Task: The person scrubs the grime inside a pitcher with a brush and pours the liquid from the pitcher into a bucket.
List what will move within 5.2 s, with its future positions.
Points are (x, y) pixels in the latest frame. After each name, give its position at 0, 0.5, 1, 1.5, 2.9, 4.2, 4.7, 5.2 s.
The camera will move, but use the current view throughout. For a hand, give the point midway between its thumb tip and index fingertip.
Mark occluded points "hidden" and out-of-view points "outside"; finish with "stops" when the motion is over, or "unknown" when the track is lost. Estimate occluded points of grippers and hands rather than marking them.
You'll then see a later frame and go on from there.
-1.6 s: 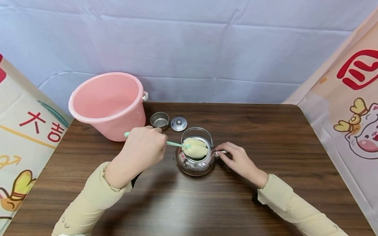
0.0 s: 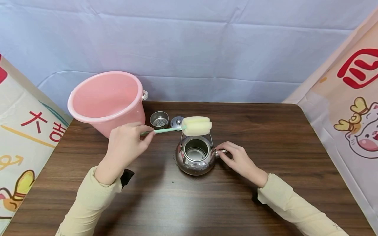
yellow sponge brush with green handle: (169, 130) (165, 128) (157, 130) (145, 132) (110, 128) (43, 124) (38, 129) (43, 133)
left hand: (158, 132) (154, 132) (147, 134) (135, 138) (100, 139) (43, 139) (43, 145) (50, 146)

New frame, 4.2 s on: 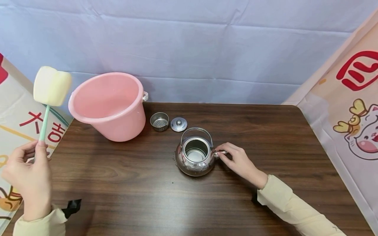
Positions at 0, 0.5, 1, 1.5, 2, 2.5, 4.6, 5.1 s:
yellow sponge brush with green handle: (44, 125) (39, 129) (44, 134) (60, 141) (69, 149) (79, 155) (87, 159) (87, 160)
left hand: (44, 139) (44, 145) (50, 147) (64, 151) (73, 160) (81, 163) (92, 172) (116, 157)

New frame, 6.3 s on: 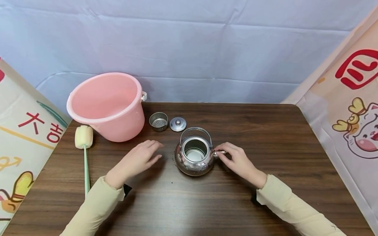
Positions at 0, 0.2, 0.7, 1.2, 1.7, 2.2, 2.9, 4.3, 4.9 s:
stainless steel kettle pitcher: (195, 156) (195, 156) (195, 156) (195, 156) (195, 156) (195, 155) (194, 156) (180, 127) (169, 111)
left hand: (167, 150) (172, 150) (179, 150) (184, 147) (185, 147) (184, 147) (183, 147) (166, 118) (154, 101)
right hand: (220, 152) (220, 152) (220, 151) (220, 150) (220, 151) (220, 150) (220, 150) (209, 121) (200, 105)

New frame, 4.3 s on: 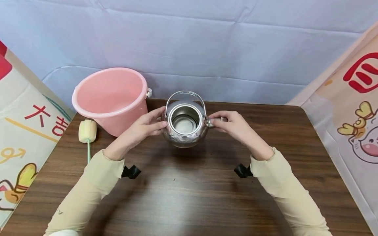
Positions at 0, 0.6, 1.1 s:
stainless steel kettle pitcher: (185, 125) (176, 108) (166, 93)
left hand: (171, 115) (160, 98) (150, 82)
right hand: (214, 120) (206, 103) (200, 89)

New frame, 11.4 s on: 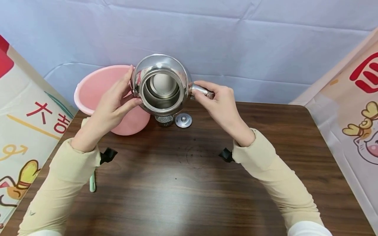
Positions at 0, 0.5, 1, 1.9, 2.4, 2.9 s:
stainless steel kettle pitcher: (161, 87) (174, 94) (186, 104) (199, 124) (201, 134) (201, 145)
left hand: (142, 84) (156, 91) (169, 100) (184, 119) (188, 130) (190, 139)
right hand: (197, 88) (210, 95) (219, 103) (227, 124) (230, 133) (228, 143)

